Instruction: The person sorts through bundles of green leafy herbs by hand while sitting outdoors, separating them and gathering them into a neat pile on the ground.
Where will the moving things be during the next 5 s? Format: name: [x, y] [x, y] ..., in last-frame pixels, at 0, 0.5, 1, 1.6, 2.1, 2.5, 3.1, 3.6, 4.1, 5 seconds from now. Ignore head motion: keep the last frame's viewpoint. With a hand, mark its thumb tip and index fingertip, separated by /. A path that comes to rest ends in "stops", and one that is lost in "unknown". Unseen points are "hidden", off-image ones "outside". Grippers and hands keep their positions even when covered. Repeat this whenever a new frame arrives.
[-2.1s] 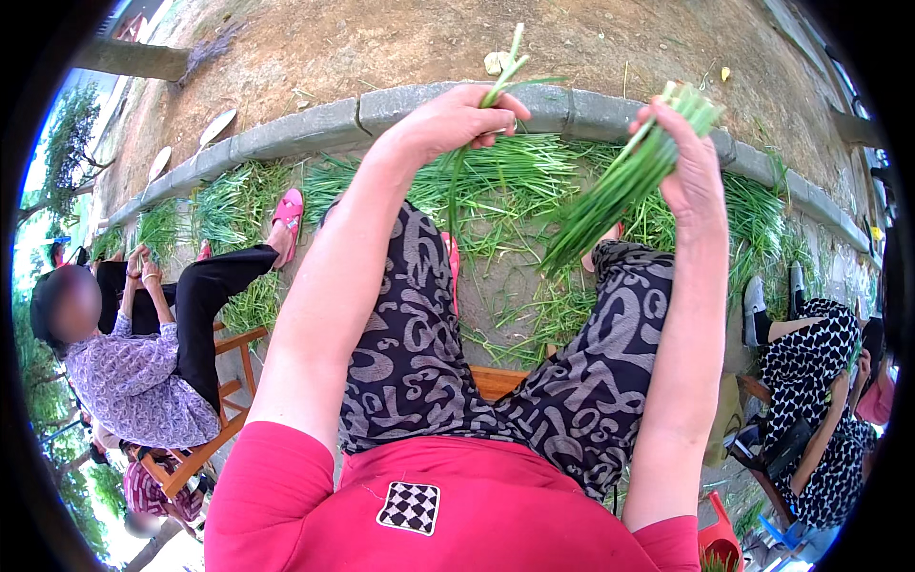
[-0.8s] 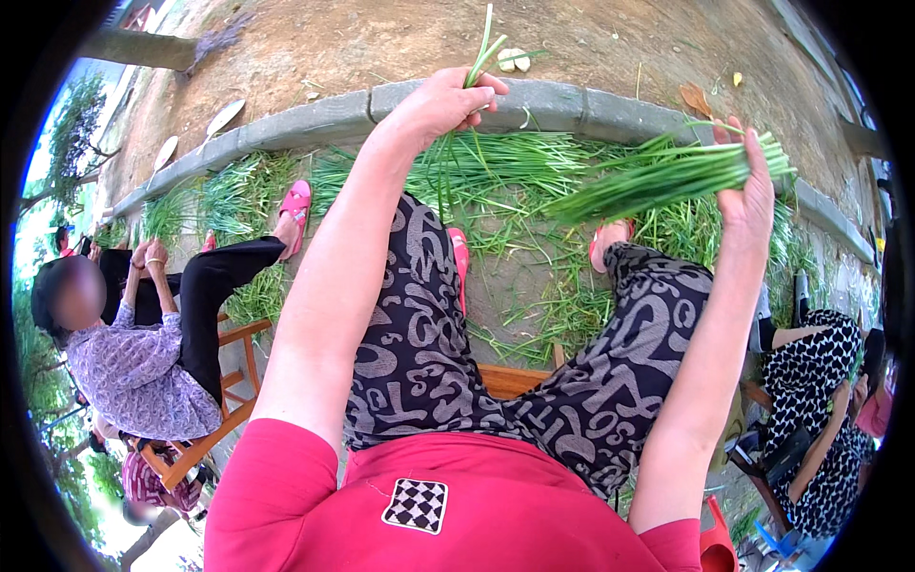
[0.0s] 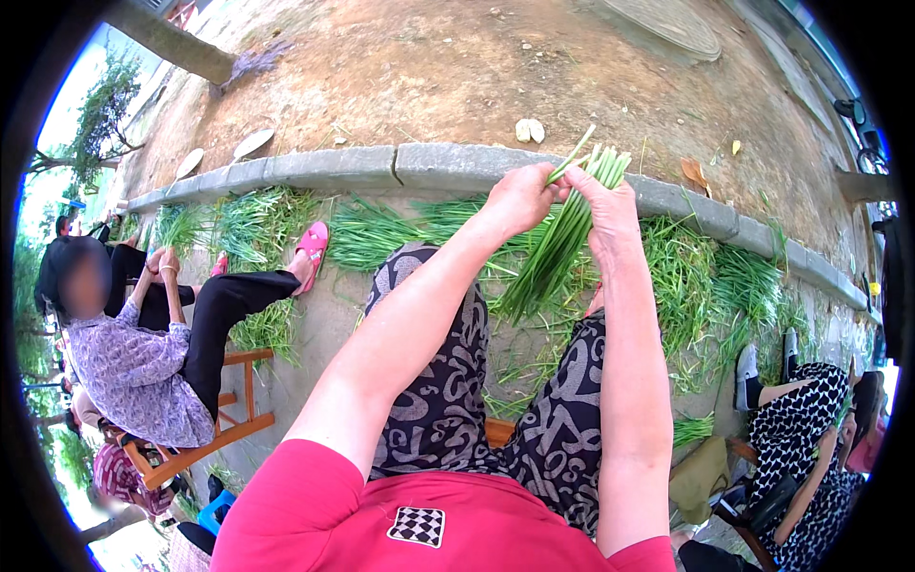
thick bunch of green chives: [565, 232] [607, 218] [641, 215] [559, 236] [599, 223] [648, 215] [636, 194] [614, 186] [512, 137] [395, 257]
few loose chive stalks: [550, 177] [502, 161] [403, 138] [541, 182] [571, 178] hidden hidden hidden hidden hidden
left hand: [553, 187]/[554, 187] [500, 171]/[504, 166] [417, 150]/[427, 144] [537, 194]/[544, 190] [517, 196]/[524, 192] [448, 214]/[458, 211] [565, 306]/[563, 292] [609, 160]/[656, 197] [520, 105]/[523, 107] [413, 258]/[407, 261]
right hand: [572, 168]/[576, 164] [679, 167]/[676, 157] [740, 195]/[733, 183] [578, 164]/[577, 151] [655, 160]/[655, 155] [730, 184]/[726, 183] [722, 186]/[714, 184] [664, 152]/[665, 151] [549, 188]/[576, 132] [694, 212]/[689, 185]

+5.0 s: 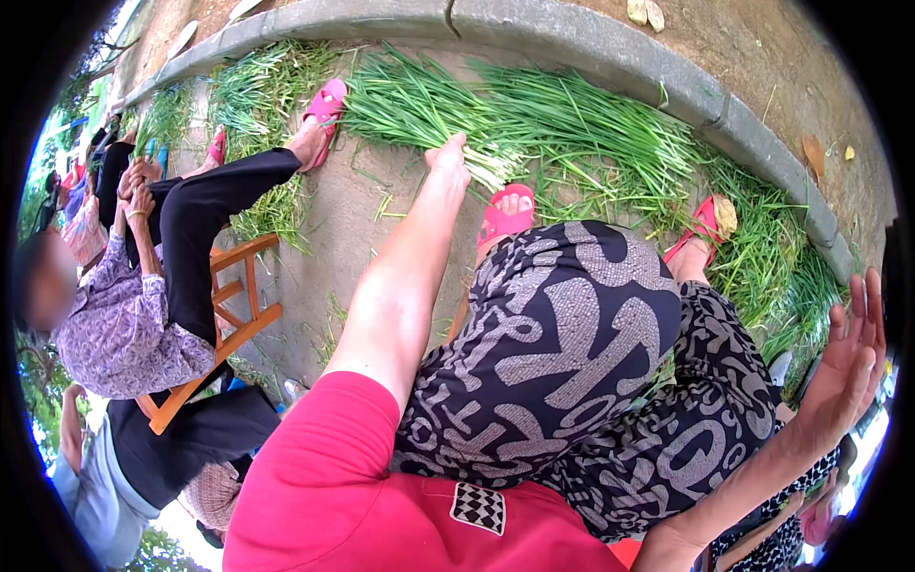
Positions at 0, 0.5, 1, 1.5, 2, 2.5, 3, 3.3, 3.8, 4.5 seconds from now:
left hand: [461, 134]/[452, 136] [470, 142]/[460, 141] [559, 134]/[549, 89] [602, 161]/[633, 108] [605, 140]/[628, 110] [606, 140]/[632, 116] [631, 149]/[658, 134] [625, 155]/[639, 148] [624, 160]/[645, 153] [632, 158]/[638, 148]
right hand: [875, 353]/[878, 288] [869, 363]/[876, 298] [846, 400]/[859, 350] [819, 473]/[847, 419] [817, 463]/[849, 426] [818, 462]/[849, 420] [812, 462]/[847, 414] [810, 462]/[846, 420] [797, 464]/[848, 414] [789, 475]/[841, 427]

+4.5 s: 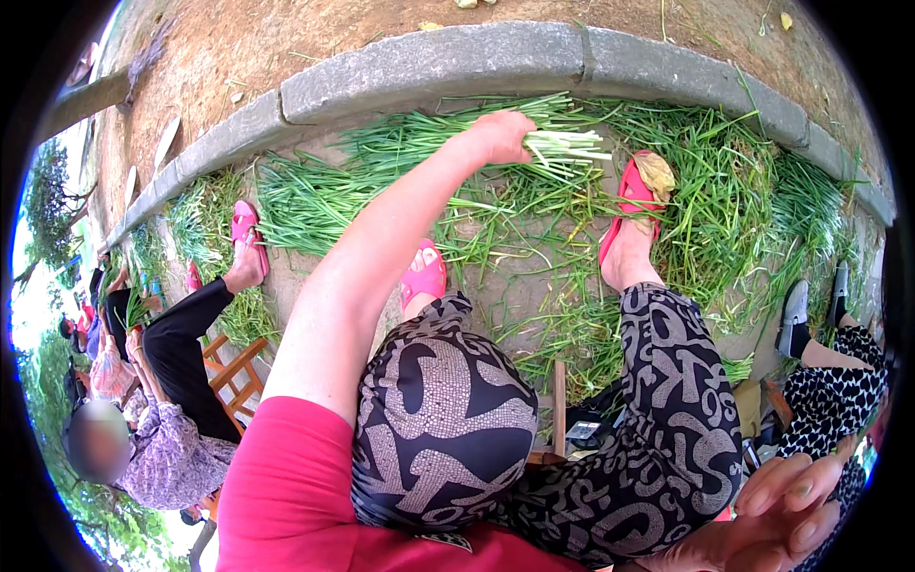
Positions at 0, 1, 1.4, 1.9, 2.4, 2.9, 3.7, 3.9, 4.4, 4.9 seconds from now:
leafy bunch of green chives: [479, 143] [441, 184] [437, 182] [469, 237] [427, 391] [618, 544] [225, 359] [184, 293] [257, 238] [250, 243]
left hand: [522, 159]/[527, 143] [480, 205]/[484, 199] [472, 203]/[483, 191] [501, 275]/[522, 256] [501, 389]/[523, 354] [514, 488]/[512, 398] [89, 240]/[140, 261] [173, 209]/[235, 214] [516, 296]/[521, 198] [446, 264]/[457, 192]

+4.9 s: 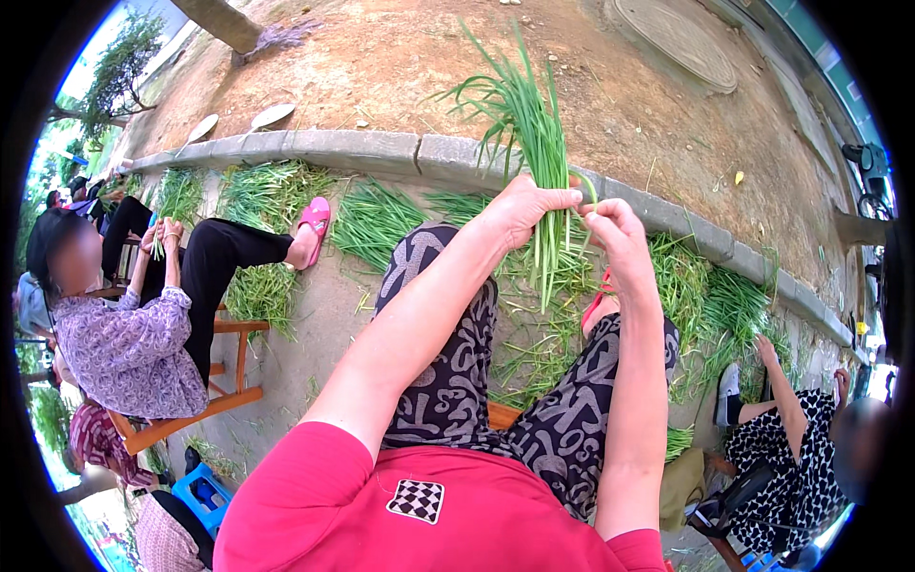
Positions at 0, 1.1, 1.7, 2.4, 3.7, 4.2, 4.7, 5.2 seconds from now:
leafy bunch of green chives: [545, 164] [504, 171] [534, 165] [502, 157] [506, 147] [489, 163] [530, 162] [511, 164]
small bunch of chive stalks: hidden [660, 186] [584, 181] [599, 166] [573, 158] [645, 175] [586, 168] [646, 193]
left hand: [578, 189]/[576, 184] [540, 169]/[539, 162] [568, 190]/[570, 179] [541, 154]/[540, 156] [552, 177]/[550, 162] [531, 175]/[527, 163] [566, 207]/[566, 195] [547, 193]/[546, 182]
right hand: [595, 210]/[593, 210] [660, 186]/[651, 178] [575, 203]/[576, 202] [569, 204]/[574, 201] [544, 194]/[554, 187] [637, 177]/[626, 179] [561, 210]/[567, 201] [631, 191]/[627, 186]

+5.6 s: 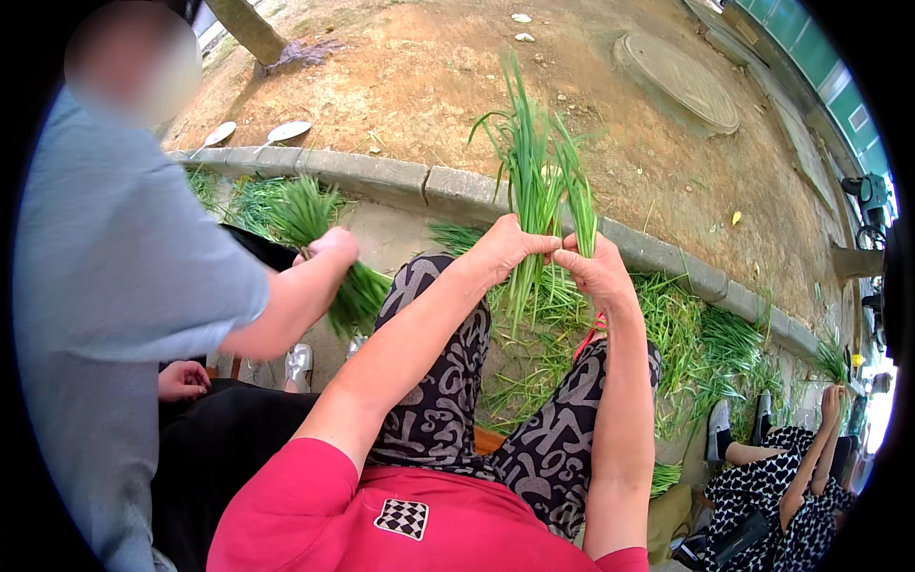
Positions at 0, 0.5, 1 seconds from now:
leafy bunch of green chives: [532, 207] [506, 205] [529, 207]
small bunch of chive stalks: [580, 212] [663, 245] [580, 220]
left hand: [559, 243]/[559, 229] [538, 224]/[538, 212] [560, 235]/[560, 221]
right hand: [559, 250]/[564, 245] [657, 241]/[654, 231] [556, 249]/[560, 239]

